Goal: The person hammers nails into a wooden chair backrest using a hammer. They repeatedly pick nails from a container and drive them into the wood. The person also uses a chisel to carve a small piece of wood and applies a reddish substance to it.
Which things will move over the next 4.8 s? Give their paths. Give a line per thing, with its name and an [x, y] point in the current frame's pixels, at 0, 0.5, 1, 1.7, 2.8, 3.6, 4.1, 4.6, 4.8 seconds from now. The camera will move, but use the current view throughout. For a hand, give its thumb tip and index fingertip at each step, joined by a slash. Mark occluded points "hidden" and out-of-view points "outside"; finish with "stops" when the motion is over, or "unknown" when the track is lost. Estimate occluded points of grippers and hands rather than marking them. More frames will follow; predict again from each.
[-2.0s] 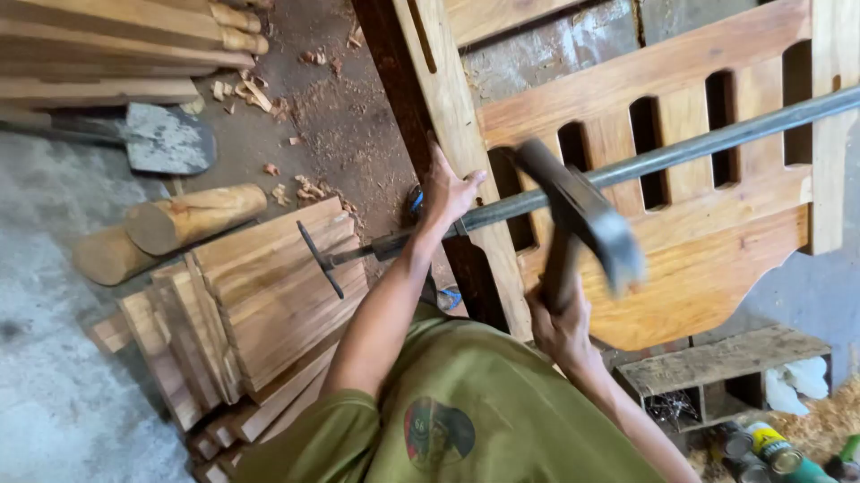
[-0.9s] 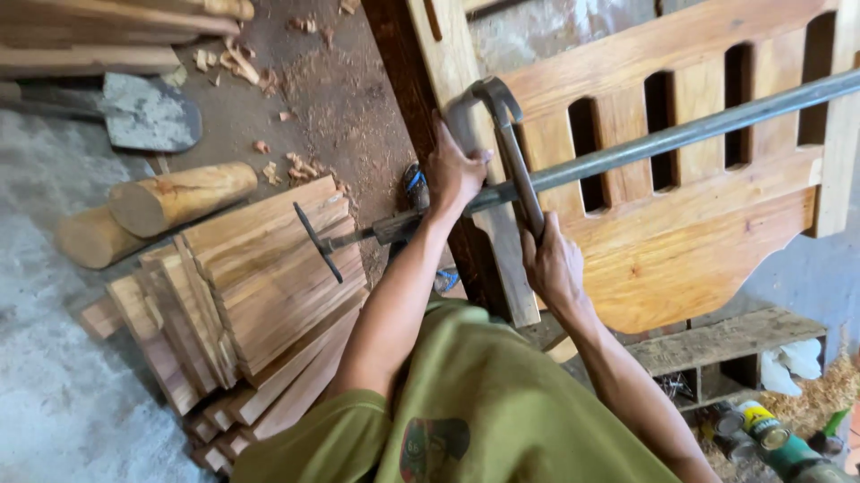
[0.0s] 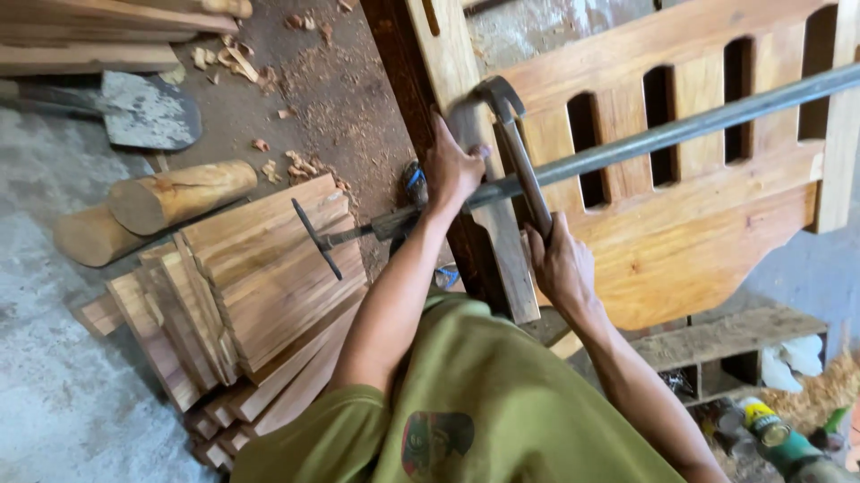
claw hammer with wooden handle: [517, 152] [512, 151] [525, 159] [573, 426] [606, 428] [580, 401] [698, 391] [669, 264] [659, 256]
left hand: [494, 150]/[441, 111] [487, 146]/[436, 113] [485, 145]/[435, 107] [508, 133]/[486, 100] [541, 148]/[529, 133] [561, 248]/[551, 248] [483, 115]/[483, 113] [488, 118]/[492, 118] [485, 119]/[488, 119]
right hand: [528, 230]/[545, 230] [525, 231]/[542, 229] [529, 241]/[547, 239] [554, 456]/[564, 467] [728, 376]/[722, 373] [570, 430]/[578, 428] [655, 436]/[668, 426] [611, 333]/[607, 345] [604, 327]/[597, 351]

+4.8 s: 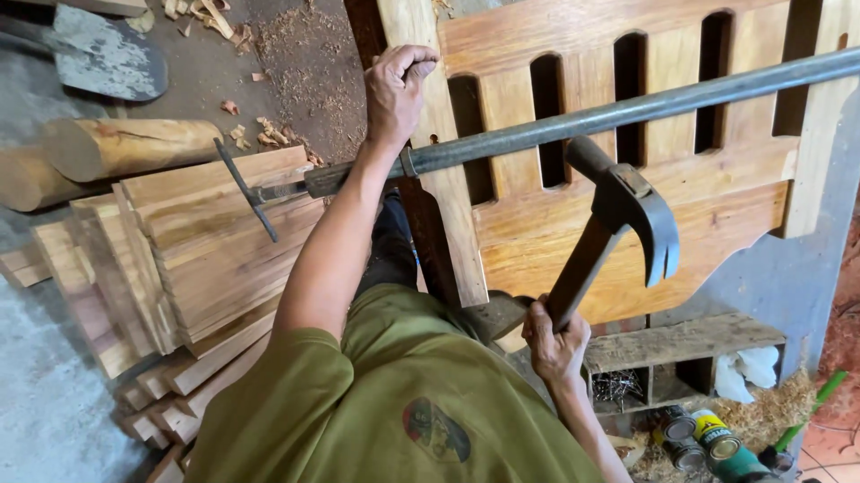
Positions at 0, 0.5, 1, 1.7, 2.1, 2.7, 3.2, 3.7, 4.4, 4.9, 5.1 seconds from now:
claw hammer with wooden handle: [605, 228] [558, 201] [530, 199] [483, 133] [502, 130] [480, 134] [473, 130] [475, 135] [522, 135] [499, 135] [475, 133]
left hand: [431, 60]/[434, 61] [433, 64]/[436, 60] [433, 62]/[435, 59] [422, 61]/[437, 60] [436, 61]/[437, 61] [433, 63]/[433, 65] [389, 119]/[371, 119] [380, 120]/[382, 140] stops
right hand: [537, 302]/[529, 330] [520, 286]/[520, 302] [507, 281]/[514, 299] [490, 230]/[506, 227] [492, 230]/[511, 246] [484, 221]/[499, 227] [474, 216]/[491, 226] [474, 216]/[487, 225] [503, 231]/[511, 248] [490, 222]/[507, 238] [483, 213]/[505, 225]

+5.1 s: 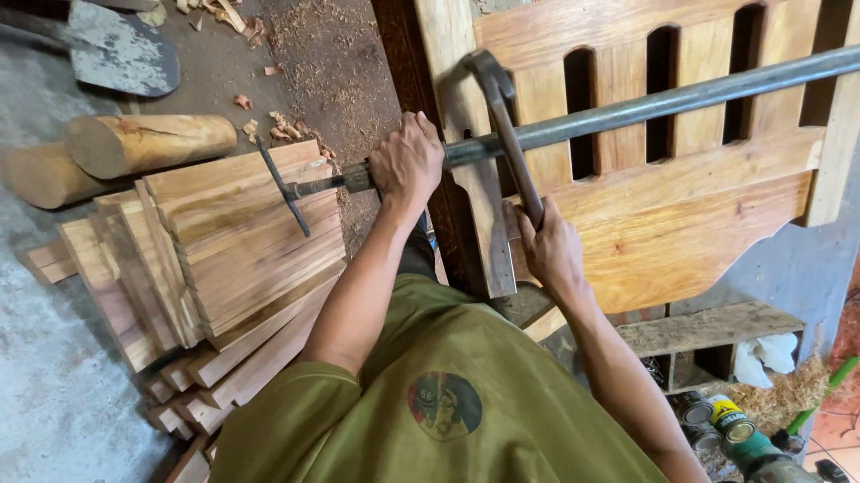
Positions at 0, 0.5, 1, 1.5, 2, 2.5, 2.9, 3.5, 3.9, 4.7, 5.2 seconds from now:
claw hammer with wooden handle: [505, 131] [504, 125] [595, 233] [576, 372] [539, 410] [558, 425] stops
small metal nail: hidden hidden hidden hidden hidden hidden hidden [733, 382] [743, 392] [745, 428] [616, 427]
left hand: [422, 118]/[422, 138] [424, 118]/[423, 135] [478, 72]/[481, 19] [485, 89]/[494, 43] [523, 228]/[519, 222] [493, 327]/[488, 330] [471, 334]/[464, 327] [481, 327]/[474, 321] [504, 326]/[501, 319] [650, 409]/[659, 411] [624, 436]/[627, 443]
right hand: [515, 210]/[536, 221] [515, 209]/[532, 220] [566, 302]/[568, 305] [530, 419]/[529, 418] [517, 447]/[532, 466] [637, 453]/[643, 451] [705, 377]/[711, 367] [729, 389]/[726, 387] [737, 403]/[732, 397] [754, 442]/[751, 429] [608, 425]/[619, 410]

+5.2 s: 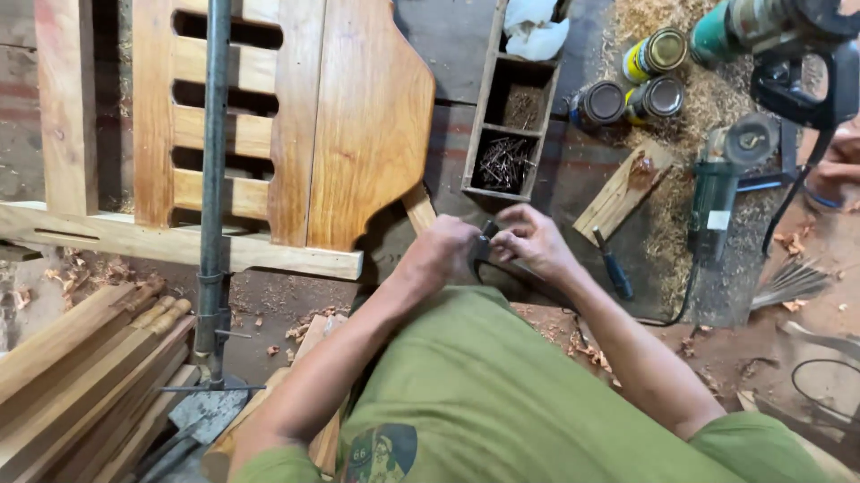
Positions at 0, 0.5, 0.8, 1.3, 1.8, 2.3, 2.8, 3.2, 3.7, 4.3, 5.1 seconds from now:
claw hammer with wooden handle: [505, 268] [502, 278] [488, 263] [488, 266] [485, 262] [481, 265] [480, 271] [483, 267] [480, 262] [477, 264] [468, 277]
small metal nail: [485, 235] [450, 249] [419, 262] [418, 269] [413, 268] [412, 264] [418, 267] stops
left hand: [467, 240]/[480, 239] [415, 252]/[421, 246] [410, 268]/[417, 258] [411, 281]/[416, 262] [406, 278]/[411, 259] [407, 274]/[414, 257] [412, 276]/[417, 266] [409, 277]/[418, 268] [405, 280]/[412, 267] [405, 280]/[411, 263] [402, 276]/[413, 272]
right hand: [499, 236]/[499, 215] [500, 293]/[507, 275] [486, 286]/[483, 292] [485, 291]/[482, 282] [482, 290]/[489, 272] [472, 290]/[484, 267] [473, 293]/[487, 272] [484, 288]/[482, 272] [481, 287]/[481, 268] [477, 287]/[478, 269] [476, 296]/[472, 307]

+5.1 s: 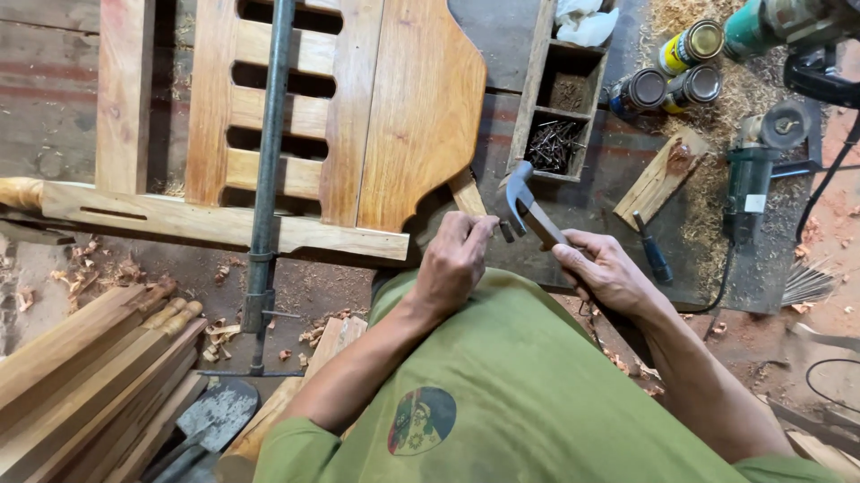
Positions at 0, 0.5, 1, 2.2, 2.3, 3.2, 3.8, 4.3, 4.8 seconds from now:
claw hammer with wooden handle: [546, 231] [556, 221] [553, 217] [548, 219] [550, 219] [545, 208] [543, 205] [554, 214] [571, 187]
small metal nail: [500, 221] [493, 207] [497, 209] [491, 220] [491, 227] [489, 210] [486, 208] [476, 207] [501, 214]
left hand: [483, 229]/[492, 226] [486, 220]/[491, 203] [490, 221]/[497, 203] [484, 227]/[487, 223] [487, 234]/[488, 231] [484, 218]/[487, 207] [482, 217]/[486, 206] [474, 212]/[477, 203] [497, 220]/[499, 209]
right hand: [556, 249]/[549, 261] [557, 246]/[555, 231] [556, 238]/[553, 223] [552, 240]/[553, 229] [552, 242]/[559, 220] [550, 232]/[546, 215] [544, 227]/[546, 207] [548, 222]/[552, 201] [532, 213]/[533, 203]

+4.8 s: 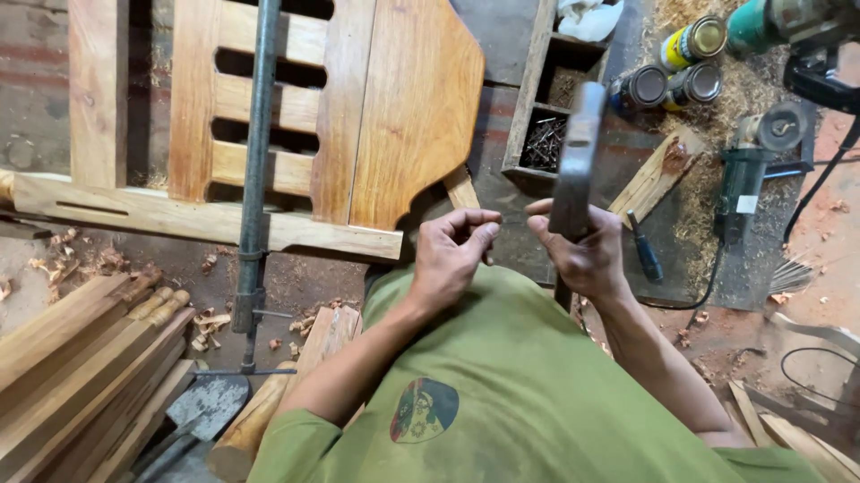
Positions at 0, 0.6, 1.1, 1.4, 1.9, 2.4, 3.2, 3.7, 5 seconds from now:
claw hammer with wooden handle: [572, 195] [557, 173] [555, 179] [524, 152] outside outside outside outside outside
small metal nail: [500, 220] [511, 230] [384, 176] [326, 89] outside outside outside outside outside
left hand: [495, 226]/[498, 215] [511, 232]/[516, 228] [382, 183]/[380, 168] [225, 87]/[222, 76] outside outside outside outside outside
right hand: [531, 220]/[533, 210] [518, 222]/[512, 223] [533, 219]/[540, 208] [492, 209]/[497, 208] [393, 77]/[396, 85] [342, 39]/[355, 65] [327, 30]/[347, 57] outside outside

